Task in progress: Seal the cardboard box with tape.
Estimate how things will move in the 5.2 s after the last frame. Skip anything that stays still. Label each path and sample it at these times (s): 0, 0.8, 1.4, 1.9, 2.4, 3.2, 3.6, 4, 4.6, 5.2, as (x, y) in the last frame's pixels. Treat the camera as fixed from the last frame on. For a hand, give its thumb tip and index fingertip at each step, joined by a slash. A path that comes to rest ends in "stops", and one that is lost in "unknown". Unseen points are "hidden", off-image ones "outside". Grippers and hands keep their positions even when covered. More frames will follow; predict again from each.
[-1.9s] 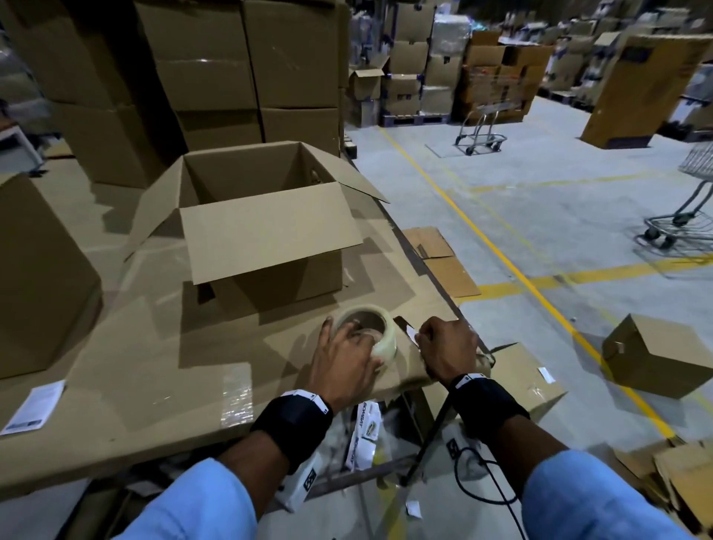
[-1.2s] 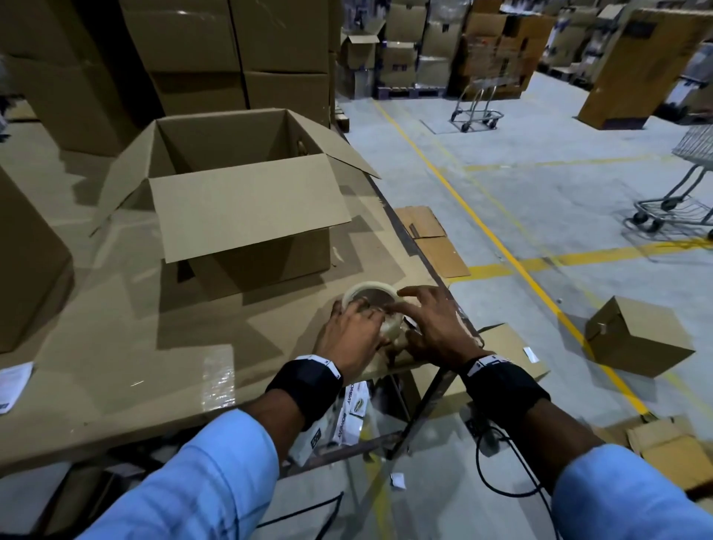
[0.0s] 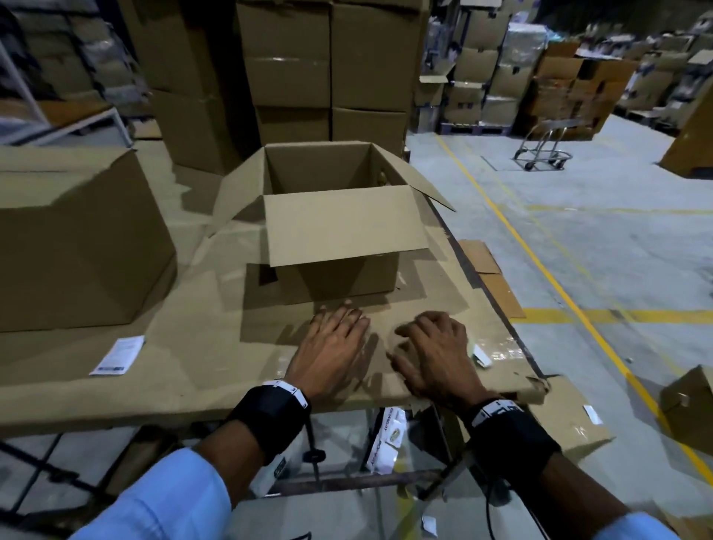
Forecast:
taped cardboard box: (76, 236) (76, 236) (90, 242) (103, 242) (128, 229) (64, 221) (61, 225) (57, 226) (154, 230) (82, 214)
left hand: (359, 355)/(364, 322) (25, 264)/(24, 228) (38, 254)/outside (13, 245)/outside outside (15, 145)/outside outside outside (10, 180)/outside (28, 145)/outside
right hand: (393, 356)/(402, 338) (56, 261)/(61, 249) (39, 222)/(49, 192) (35, 207)/(38, 187) (40, 117)/(39, 113) (26, 102)/(8, 82) outside/(27, 111) outside/(16, 115) (55, 154)/(78, 109) (15, 96)/(12, 63)

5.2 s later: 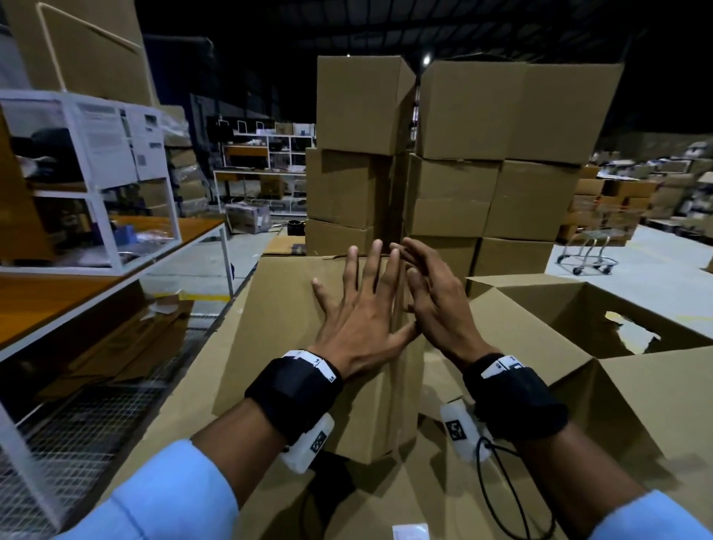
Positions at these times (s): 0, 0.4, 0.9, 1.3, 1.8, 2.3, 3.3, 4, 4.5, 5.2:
taped cardboard box: (323, 354) (319, 356) (332, 359) (381, 366) (365, 366) (320, 366) (381, 373) (373, 367) (340, 359) (337, 357)
left hand: (424, 318)/(394, 248) (357, 304)/(359, 242) (332, 304)/(320, 244) (347, 316)/(327, 262) (408, 319)/(384, 265) (383, 293)/(363, 248) (340, 319)/(325, 265) (339, 343)/(327, 302) (383, 379)/(361, 321) (338, 368)/(330, 325)
right hand: (410, 269)/(407, 240) (378, 320)/(396, 277) (383, 318)/(405, 276) (405, 322)/(434, 273) (397, 316)/(420, 263) (388, 304)/(390, 267) (423, 337)/(439, 291) (412, 352)/(436, 306) (407, 345)/(396, 335) (399, 349)/(388, 308)

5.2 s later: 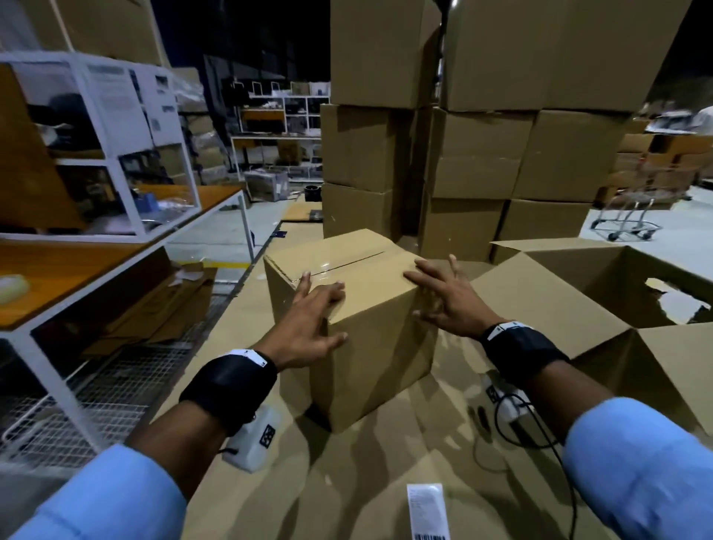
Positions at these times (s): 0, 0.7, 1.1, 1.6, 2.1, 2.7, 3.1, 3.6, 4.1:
taped cardboard box: (352, 323) (398, 330) stops
cardboard box with torn hand hole: (602, 323) (602, 323) (602, 323) (602, 323) (602, 323) (629, 330) (619, 330) (640, 329) (629, 332)
left hand: (351, 334)/(343, 291) (363, 326)/(366, 286) (370, 324)/(362, 290) (464, 341)/(446, 291) (653, 358)/(601, 304) (698, 354)/(631, 306) (691, 361)/(625, 309) (697, 370)/(711, 299) outside/(658, 314)
right hand: (415, 316)/(404, 273) (455, 321)/(449, 296) (451, 321)/(444, 295) (498, 311)/(494, 280) (676, 315)/(641, 286) outside/(661, 320) (696, 349)/(652, 320) (708, 339)/(686, 297) outside/(711, 313)

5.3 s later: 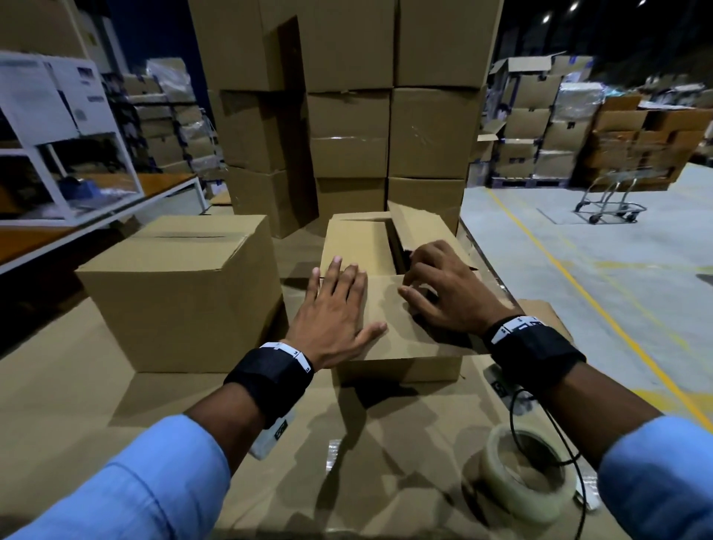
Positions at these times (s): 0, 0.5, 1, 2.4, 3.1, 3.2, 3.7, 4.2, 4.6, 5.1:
cardboard box with torn hand hole: (403, 295) (398, 297) (397, 298) (396, 292) (394, 295) (392, 293) (394, 290) (394, 287) (390, 276) (390, 288)
left hand: (386, 321)/(361, 270) (368, 363)/(363, 279) (354, 347)/(357, 294) (368, 269)/(347, 220) (359, 265)/(346, 249) (357, 261)/(346, 246) (350, 232)/(334, 226) (360, 228)/(342, 206) (352, 227)/(319, 169) (354, 230)/(355, 230)
right hand: (400, 289)/(405, 280) (410, 280)/(404, 267) (408, 297)/(409, 264) (389, 238)/(401, 188) (389, 268)/(395, 245) (380, 269)/(387, 245) (355, 271)/(365, 247) (351, 266)/(364, 247) (352, 268)/(367, 252) (350, 269)/(373, 263)

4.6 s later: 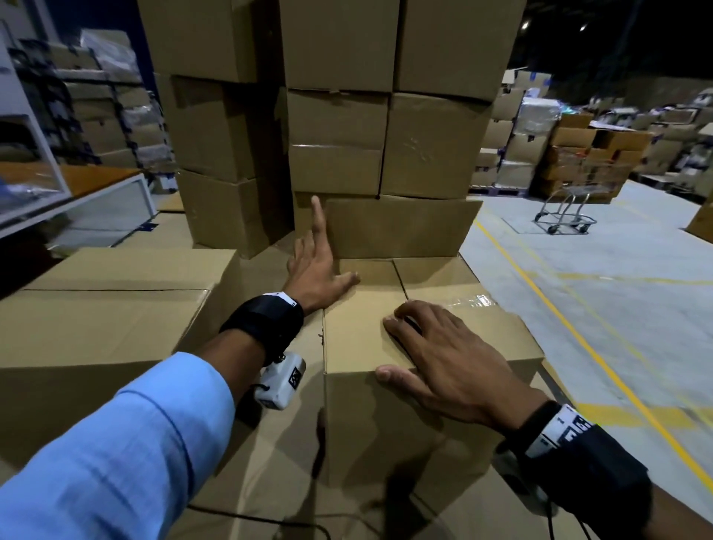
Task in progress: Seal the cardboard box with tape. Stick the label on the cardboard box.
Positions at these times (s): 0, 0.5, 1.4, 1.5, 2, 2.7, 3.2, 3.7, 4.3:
cardboard box with torn hand hole: (414, 351) (414, 365) (394, 358) (388, 356) (371, 352) (369, 352) (373, 353) (373, 359) (387, 351)
left hand: (358, 276)/(316, 199) (373, 295)/(366, 284) (382, 314)/(359, 290) (379, 313)/(352, 289) (355, 309)/(343, 291) (360, 310)/(344, 283) (360, 302)/(336, 309) (328, 327)/(316, 280) (125, 513)/(137, 451)
right hand: (380, 365)/(387, 323) (379, 367)/(396, 338) (409, 315)/(415, 291) (402, 314)/(408, 291) (381, 306)/(385, 282) (381, 308)/(382, 287) (385, 300)/(387, 290) (359, 325)/(360, 293) (171, 529)/(188, 458)

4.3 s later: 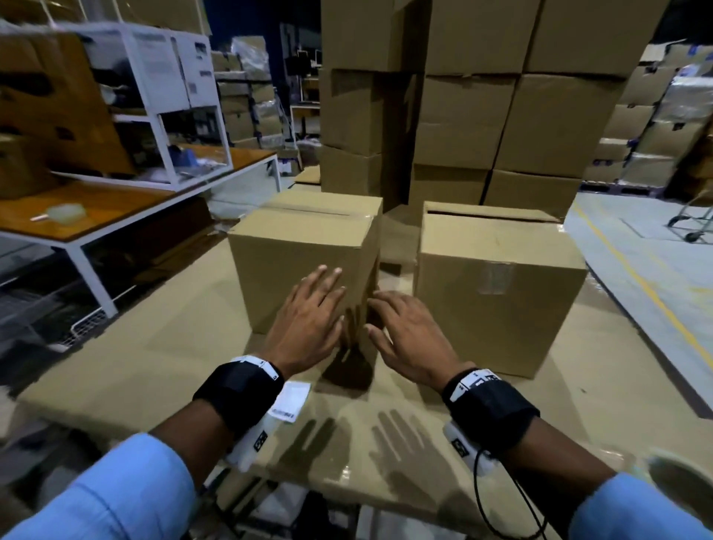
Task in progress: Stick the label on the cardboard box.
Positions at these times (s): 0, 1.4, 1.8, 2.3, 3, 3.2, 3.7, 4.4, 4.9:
white barcode label: (290, 401) (290, 401) (289, 403) (269, 381) (260, 358) (264, 355) (281, 353) (288, 358) (283, 354)
left hand: (342, 316)/(341, 293) (285, 408)/(294, 378) (285, 412)/(294, 378) (277, 357)/(286, 358) (265, 334)/(282, 331) (269, 328)/(284, 329) (286, 331)/(300, 330) (297, 338)/(300, 346) (297, 328)/(299, 342)
right hand: (369, 326)/(370, 301) (305, 397)/(320, 389) (302, 390)/(313, 392) (297, 363)/(300, 368) (283, 351)/(285, 343) (287, 345)/(291, 332) (298, 337)/(306, 326) (306, 341)/(315, 335) (305, 342)/(310, 336)

